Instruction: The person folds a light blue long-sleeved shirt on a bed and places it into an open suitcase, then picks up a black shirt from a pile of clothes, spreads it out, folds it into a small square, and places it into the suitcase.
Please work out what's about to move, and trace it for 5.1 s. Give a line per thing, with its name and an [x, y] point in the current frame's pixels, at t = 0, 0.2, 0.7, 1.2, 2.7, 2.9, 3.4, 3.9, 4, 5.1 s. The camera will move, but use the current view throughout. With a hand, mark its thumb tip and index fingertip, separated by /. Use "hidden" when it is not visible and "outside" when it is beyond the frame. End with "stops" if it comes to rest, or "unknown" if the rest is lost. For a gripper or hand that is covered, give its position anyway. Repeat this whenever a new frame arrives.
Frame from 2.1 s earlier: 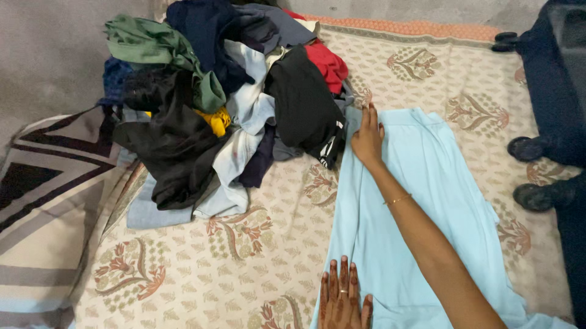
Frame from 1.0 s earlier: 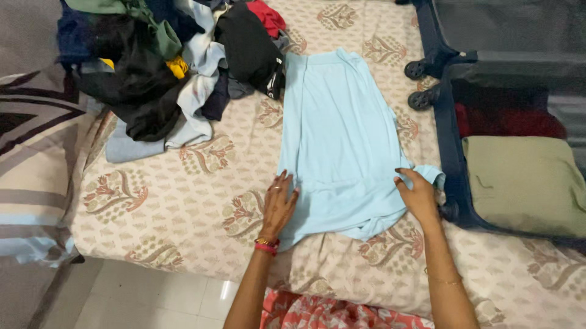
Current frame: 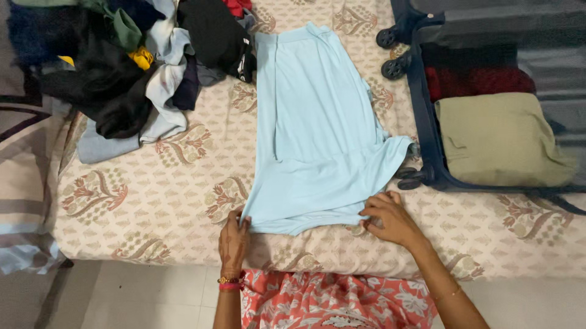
light blue long-sleeved shirt: [316, 134] [315, 140] [317, 142] [318, 138] [317, 140] [313, 143] [317, 144] [314, 142] [316, 142] [302, 142]
left hand: [246, 215]/[241, 212] [248, 215]/[237, 204] [301, 203]/[292, 181] [309, 216]/[307, 191] [285, 222]/[282, 205] [290, 202]/[282, 185] [324, 179]/[314, 158] [322, 180]/[313, 159] [323, 180]/[314, 159] [287, 153]/[291, 151]
right hand: [365, 224]/[362, 216] [388, 203]/[385, 191] [411, 151]/[412, 142] [385, 90]/[393, 85] [291, 153]/[296, 133] [326, 156]/[329, 142] [375, 132]/[375, 134] [413, 113]/[403, 105] [420, 112]/[419, 95] [356, 195]/[358, 174]

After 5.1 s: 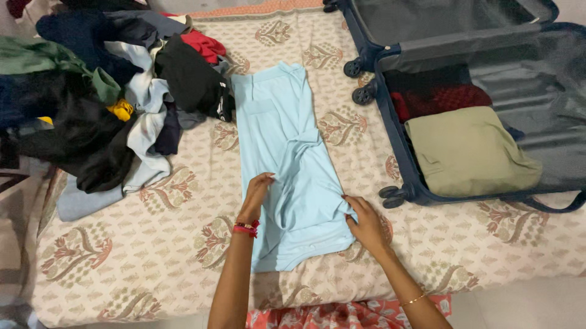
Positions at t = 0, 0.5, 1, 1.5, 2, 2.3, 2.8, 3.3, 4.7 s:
left hand: [273, 181]/[276, 178] [212, 198]/[214, 189] [258, 213]/[261, 199] [247, 214]/[243, 200] [240, 232]/[238, 222] [247, 199]/[231, 184] [174, 205]/[169, 204] [153, 228]/[150, 217] [140, 259]/[122, 239]
right hand: [344, 216]/[342, 195] [366, 214]/[368, 205] [361, 225]/[360, 210] [365, 233]/[363, 216] [375, 234]/[370, 216] [368, 236]/[351, 219] [373, 230]/[362, 221] [299, 226]/[295, 214] [290, 229]/[285, 217]

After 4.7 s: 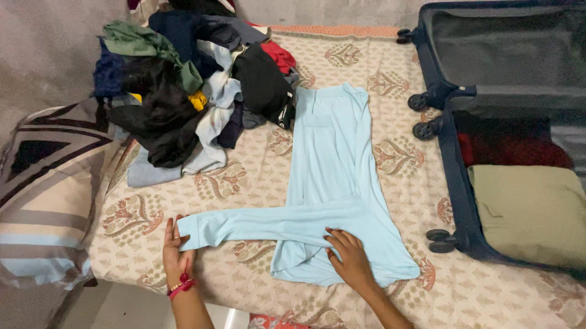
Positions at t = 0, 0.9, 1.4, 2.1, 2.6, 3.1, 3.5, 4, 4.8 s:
left hand: [183, 241]/[171, 219] [185, 228]/[166, 214] [312, 210]/[299, 175] [227, 203]/[202, 182] [175, 213]/[169, 207] [191, 205]/[184, 203] [231, 202]/[221, 190] [312, 238]/[296, 206] [322, 251]/[321, 218]
right hand: [328, 250]/[326, 237] [328, 251]/[326, 238] [325, 220]/[312, 212] [326, 222]/[314, 220] [324, 241]/[322, 233] [322, 257]/[319, 246] [298, 230]/[295, 224] [312, 218]/[309, 209] [456, 196]/[468, 166]

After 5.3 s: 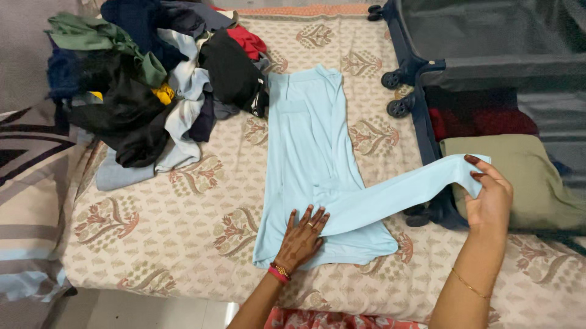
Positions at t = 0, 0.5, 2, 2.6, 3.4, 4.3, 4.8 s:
light blue long-sleeved shirt: [313, 172] [313, 171] [311, 168] [313, 171] [311, 174] [313, 177] [316, 194]
left hand: [320, 240]/[326, 214] [330, 244]/[333, 224] [326, 215]/[324, 207] [323, 241]/[321, 234] [313, 246]/[313, 233] [271, 242]/[261, 238] [270, 273]/[264, 270]
right hand: [478, 177]/[471, 158] [451, 178]/[457, 151] [436, 165]/[436, 157] [348, 89]/[347, 93] [359, 203]/[365, 189] [373, 237]/[373, 227] [385, 266]/[384, 254]

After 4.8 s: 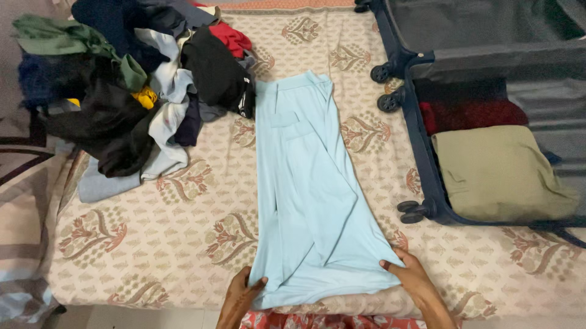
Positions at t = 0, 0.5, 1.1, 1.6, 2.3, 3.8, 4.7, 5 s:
light blue long-sleeved shirt: [309, 194] [305, 195] [310, 181] [309, 177] [310, 171] [311, 171] [308, 166] [309, 181]
left hand: [266, 277]/[260, 274] [267, 178]/[257, 171] [311, 149]/[302, 134] [311, 149]/[302, 133] [312, 147]/[302, 133] [313, 146]/[303, 131] [269, 98]/[261, 97] [267, 124]/[261, 106]
right hand: [382, 264]/[380, 251] [356, 189]/[356, 184] [333, 96]/[339, 90] [311, 102]/[306, 92] [321, 81]/[322, 79] [318, 85]/[328, 76] [321, 91]/[319, 84] [333, 121]/[332, 113]

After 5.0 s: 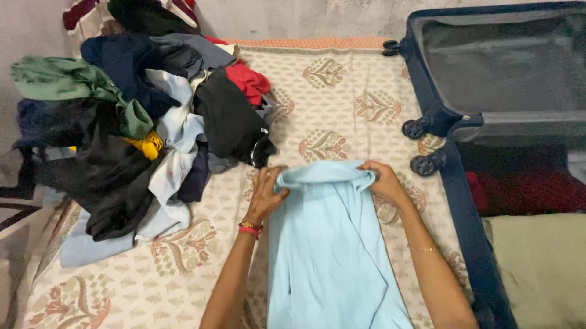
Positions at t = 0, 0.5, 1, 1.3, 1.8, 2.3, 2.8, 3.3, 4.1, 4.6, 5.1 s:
light blue long-sleeved shirt: [330, 254] [330, 277] [330, 272] [329, 272] [330, 266] [341, 312] outside outside [335, 324] [340, 320] [338, 267]
left hand: [285, 186]/[279, 165] [287, 218]/[288, 203] [319, 199]/[308, 174] [313, 203]/[303, 178] [291, 191]/[281, 174] [282, 215]/[283, 206] [282, 323]/[295, 312] outside/[293, 327] [308, 262]/[290, 234] [288, 257]/[280, 241] [288, 209]/[279, 201]
right hand: [359, 182]/[359, 174] [372, 216]/[367, 207] [329, 200]/[333, 175] [329, 197]/[333, 173] [352, 183]/[358, 167] [392, 213]/[387, 202] [406, 312]/[394, 298] [410, 321]/[395, 314] [358, 261]/[366, 234] [375, 258]/[378, 246] [384, 208]/[393, 199]

